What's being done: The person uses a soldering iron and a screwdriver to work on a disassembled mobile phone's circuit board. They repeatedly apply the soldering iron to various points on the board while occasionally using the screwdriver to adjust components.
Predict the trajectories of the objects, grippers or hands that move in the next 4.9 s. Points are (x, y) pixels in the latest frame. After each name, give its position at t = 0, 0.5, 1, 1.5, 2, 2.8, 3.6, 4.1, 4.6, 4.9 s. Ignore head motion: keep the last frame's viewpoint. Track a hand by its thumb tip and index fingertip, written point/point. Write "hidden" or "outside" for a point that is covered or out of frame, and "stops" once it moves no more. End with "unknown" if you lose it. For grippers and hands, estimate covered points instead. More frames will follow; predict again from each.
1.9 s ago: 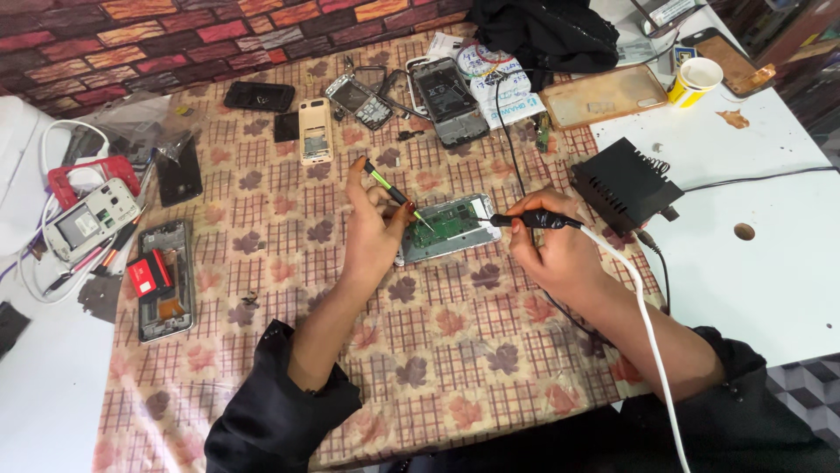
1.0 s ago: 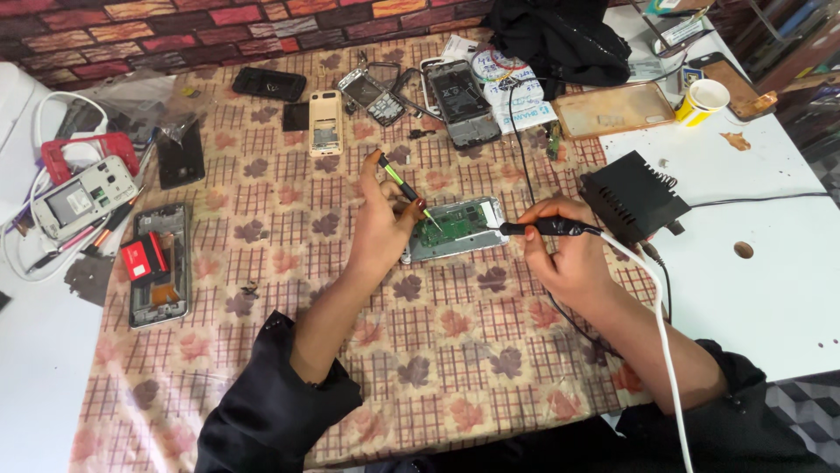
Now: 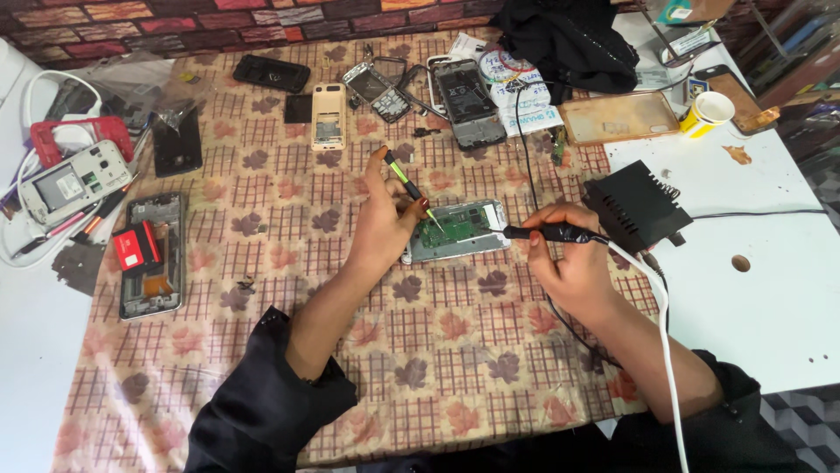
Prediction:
right hand: (532, 234)/(554, 219) (534, 235)/(553, 216) (533, 233)/(548, 216) (530, 234)/(538, 221) (521, 239)/(532, 222) (533, 238)/(548, 220) stops

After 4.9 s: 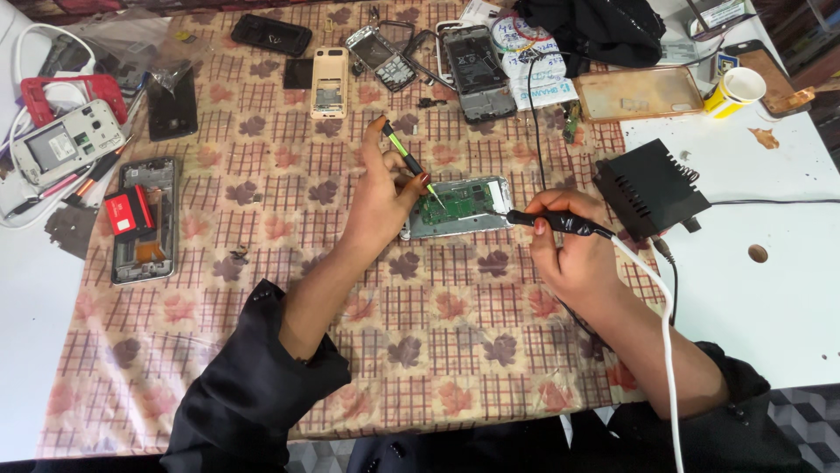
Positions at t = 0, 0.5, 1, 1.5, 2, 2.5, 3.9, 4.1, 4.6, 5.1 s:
black soldering iron with white cord: (554, 221) (552, 221) (553, 219) (555, 218) (541, 212) (534, 213) (541, 204) (539, 205) (537, 210) (527, 212)
right hand: (536, 220)/(555, 207) (536, 222)/(554, 207) (536, 219)/(554, 204) (538, 217)/(559, 203) (525, 217)/(527, 202) (517, 220)/(525, 202) (528, 206)/(536, 201) (524, 209)/(529, 198) (520, 215)/(527, 200) (514, 219)/(525, 202)

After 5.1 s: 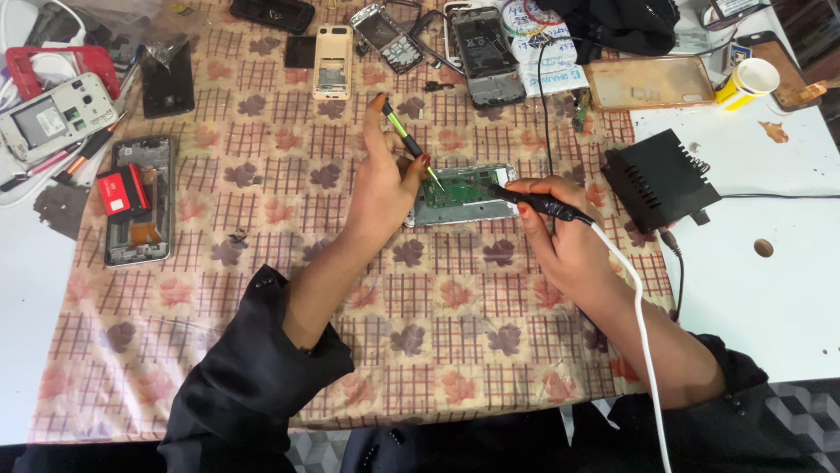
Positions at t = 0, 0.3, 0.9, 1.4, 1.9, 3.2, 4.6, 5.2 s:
black soldering iron with white cord: (535, 202) (530, 203) (532, 206) (527, 209) (526, 210) (525, 215) (520, 220) (519, 222)
right hand: (521, 209)/(533, 192) (518, 210)/(530, 190) (518, 210)/(528, 190) (516, 214)/(526, 193) (512, 215)/(522, 193) (508, 219)/(522, 198) (503, 223)/(515, 205) (502, 226)/(513, 208)

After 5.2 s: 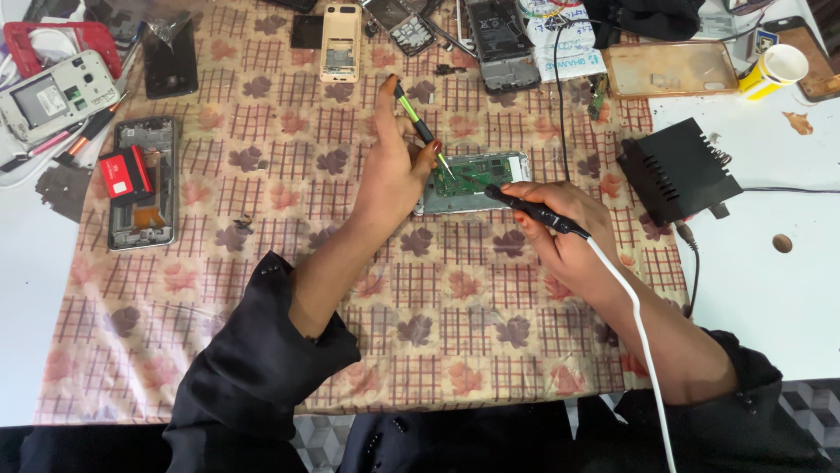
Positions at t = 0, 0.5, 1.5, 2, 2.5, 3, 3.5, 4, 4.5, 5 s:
left hand: (431, 147)/(386, 79) (416, 141)/(368, 76) (421, 140)/(371, 77) (422, 141)/(373, 77) (423, 140)/(374, 76) (422, 141)/(374, 74) (422, 142)/(373, 76) stops

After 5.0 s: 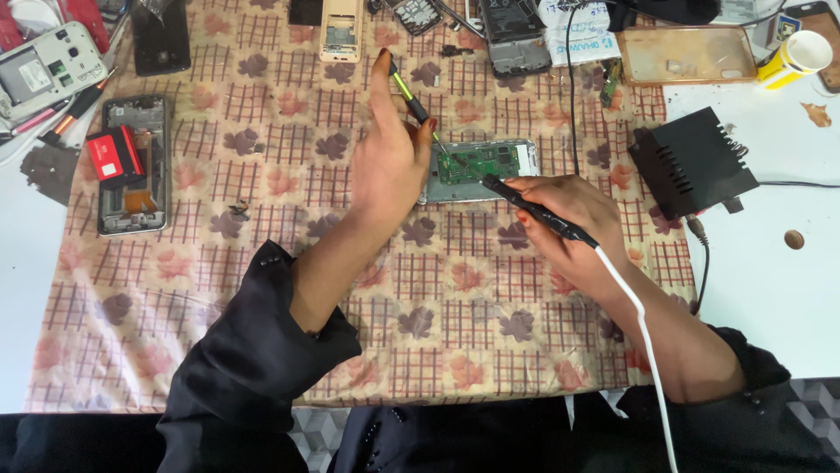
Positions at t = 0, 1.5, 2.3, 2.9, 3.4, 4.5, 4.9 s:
left hand: (427, 125)/(373, 56) (428, 127)/(376, 57) (428, 128)/(379, 61) (429, 128)/(377, 62) (428, 128)/(376, 62) (432, 138)/(389, 62) (433, 138)/(391, 64)
right hand: (515, 215)/(529, 196) (514, 206)/(520, 185) (527, 203)/(533, 183) (528, 207)/(535, 190) (518, 213)/(526, 194) (514, 216)/(523, 194) (520, 211)/(530, 194)

